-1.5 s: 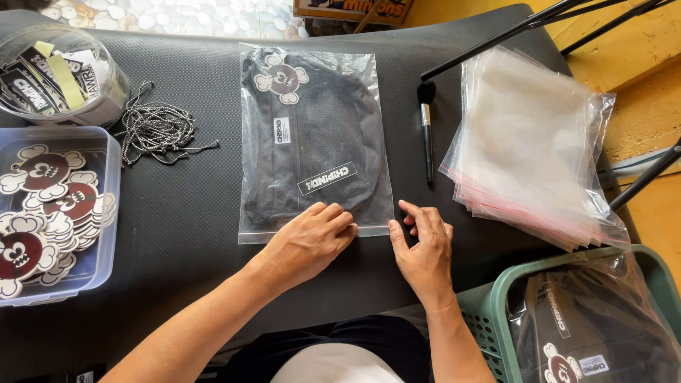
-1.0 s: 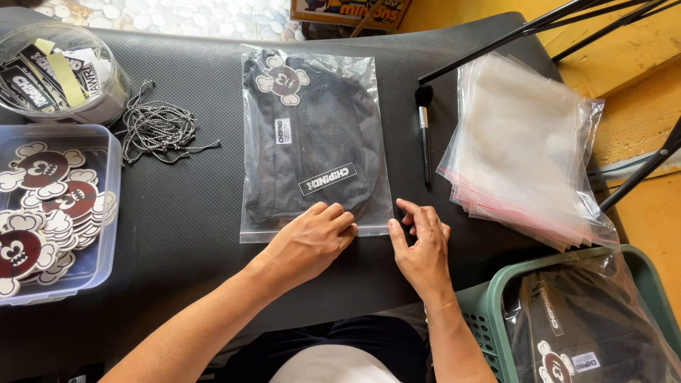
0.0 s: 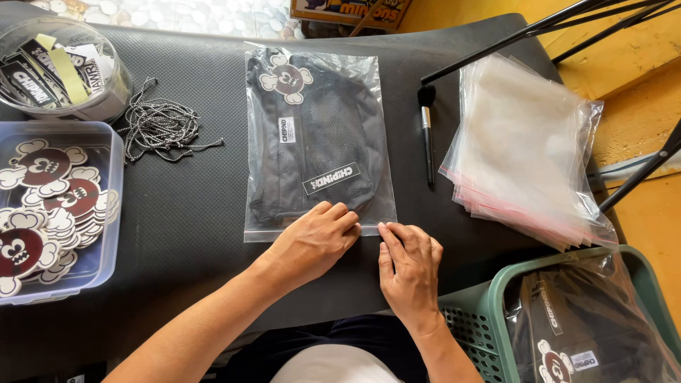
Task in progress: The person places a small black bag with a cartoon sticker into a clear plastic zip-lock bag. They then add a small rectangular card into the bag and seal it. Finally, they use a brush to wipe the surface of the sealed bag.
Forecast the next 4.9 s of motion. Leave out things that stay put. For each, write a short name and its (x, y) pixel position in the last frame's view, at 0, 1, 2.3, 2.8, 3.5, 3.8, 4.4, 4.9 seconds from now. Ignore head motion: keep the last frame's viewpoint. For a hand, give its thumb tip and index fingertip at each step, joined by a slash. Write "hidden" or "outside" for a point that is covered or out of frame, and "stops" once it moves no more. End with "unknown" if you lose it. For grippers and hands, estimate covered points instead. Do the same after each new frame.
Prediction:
left hand: (353, 229)/(348, 233) (353, 227)/(344, 237) (332, 231)/(330, 238) (323, 229)/(326, 231) (316, 233)/(312, 235) (319, 233)/(314, 236) (318, 234)/(313, 237) (294, 237)/(303, 225)
right hand: (383, 245)/(380, 225) (372, 247)/(367, 227) (362, 248)/(356, 229) (355, 249)/(350, 230) (343, 249)/(339, 228) (343, 247)/(337, 229) (334, 250)/(332, 229) (340, 248)/(334, 224)

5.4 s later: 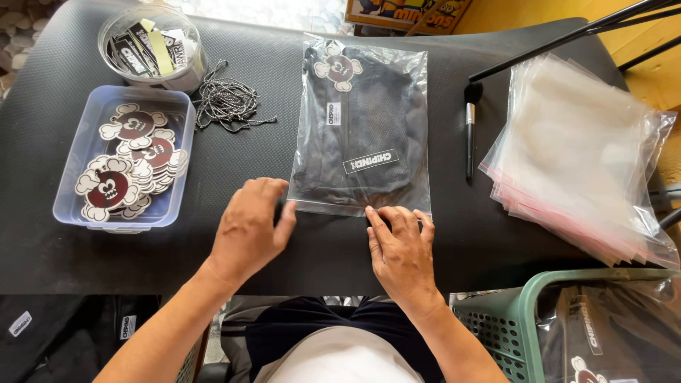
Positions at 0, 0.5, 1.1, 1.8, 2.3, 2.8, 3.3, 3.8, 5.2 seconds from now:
clear zip-lock bag containing a black pouch: (363, 126) (361, 126) (362, 126) (368, 160) (425, 146) (474, 102) (359, 217) (346, 225) (346, 224)
left hand: (294, 203)/(288, 184) (292, 196)/(290, 176) (290, 196)/(292, 177) (343, 252)/(349, 233) (346, 230)/(352, 222) (336, 119)/(326, 83) (313, 194)/(314, 200) (354, 111)/(347, 104) (382, 119)/(373, 126)
right hand: (371, 228)/(367, 210) (394, 230)/(393, 212) (437, 223)/(441, 212) (397, 229)/(387, 230) (497, 181)/(510, 177) (628, 105)/(649, 127) (413, 129)/(430, 124) (371, 130)/(381, 127) (404, 132)/(409, 110)

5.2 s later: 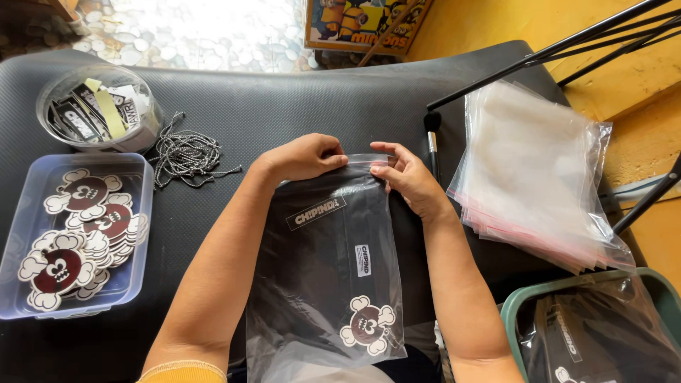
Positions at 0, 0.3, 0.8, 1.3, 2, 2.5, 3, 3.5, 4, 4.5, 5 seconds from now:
right hand: (371, 169)/(373, 145) (373, 160)/(367, 156) (368, 169)/(371, 150) (370, 154)/(369, 138) (361, 164)/(361, 159) (359, 165)/(359, 159) (360, 159)/(364, 160) (368, 156)/(363, 150) (380, 162)/(377, 143) (383, 157)/(384, 138) (382, 156)/(382, 140)

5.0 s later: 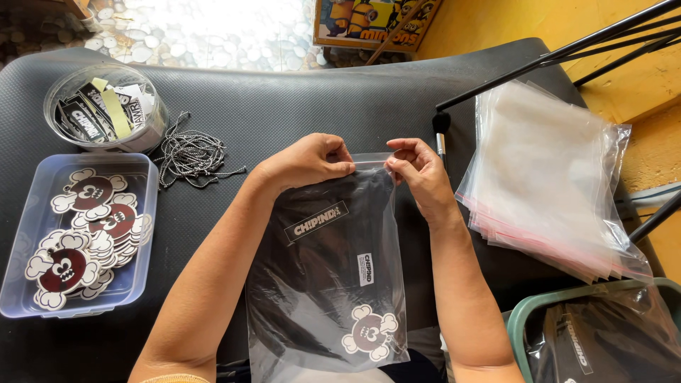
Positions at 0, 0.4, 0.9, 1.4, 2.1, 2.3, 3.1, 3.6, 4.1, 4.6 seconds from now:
left hand: (353, 169)/(348, 168) (351, 161)/(346, 164) (355, 161)/(354, 154) (354, 164)/(355, 166) (351, 163)/(352, 167) stops
right hand: (389, 159)/(390, 142) (391, 157)/(396, 142) (393, 156)/(407, 144) (393, 154)/(382, 159) (384, 154)/(378, 159) (384, 157)/(379, 164) (380, 160)/(379, 162) (378, 160)/(379, 161) (379, 161)/(374, 163) (372, 164)/(371, 167)

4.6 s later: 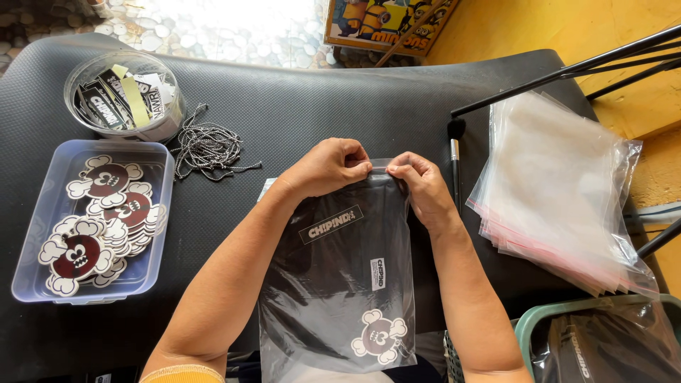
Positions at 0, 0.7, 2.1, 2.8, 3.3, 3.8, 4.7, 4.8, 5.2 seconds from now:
clear zip-lock bag containing a black pouch: (337, 271) (338, 274) (338, 274) (339, 273) (339, 274) (339, 264) (339, 258) stops
left hand: (372, 168)/(365, 170) (374, 171)/(366, 174) (365, 171)/(356, 175) (362, 171)/(358, 174) (359, 169)/(358, 171) (352, 161)/(343, 163) (344, 158)/(336, 160) (343, 157)/(335, 160) (335, 152)/(326, 155)
right hand: (388, 166)/(387, 169) (380, 164)/(380, 163) (372, 173)/(374, 170) (377, 170)/(378, 169) (377, 175)/(367, 157) (369, 165)/(357, 137) (372, 161)/(362, 133) (372, 162)/(362, 133) (374, 157)/(364, 149)

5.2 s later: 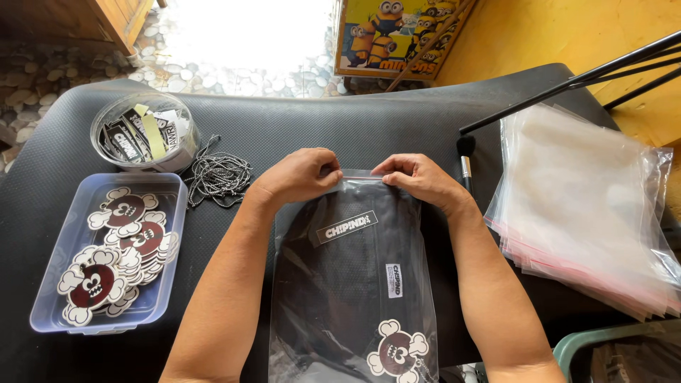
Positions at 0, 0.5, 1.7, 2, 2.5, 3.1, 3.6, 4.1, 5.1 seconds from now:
clear zip-lock bag containing a black pouch: (350, 281) (353, 280) (354, 278) (348, 247) stops
black makeup brush: (466, 178) (466, 178) (466, 178) (466, 178) (466, 178) (465, 182) (400, 185) (354, 224) (353, 186)
left hand: (342, 176)/(333, 179) (345, 176)/(335, 181) (339, 174)/(329, 174) (309, 146)/(309, 138) (334, 168)/(325, 158) (306, 152)/(296, 150) (297, 143)/(293, 131) stops
right hand: (382, 179)/(372, 172) (375, 180)/(376, 180) (374, 180)/(375, 177) (395, 142)/(399, 124) (398, 155)/(408, 155) (461, 201)/(469, 181) (429, 191)/(422, 189) (401, 227)/(390, 227) (372, 200)/(372, 198)

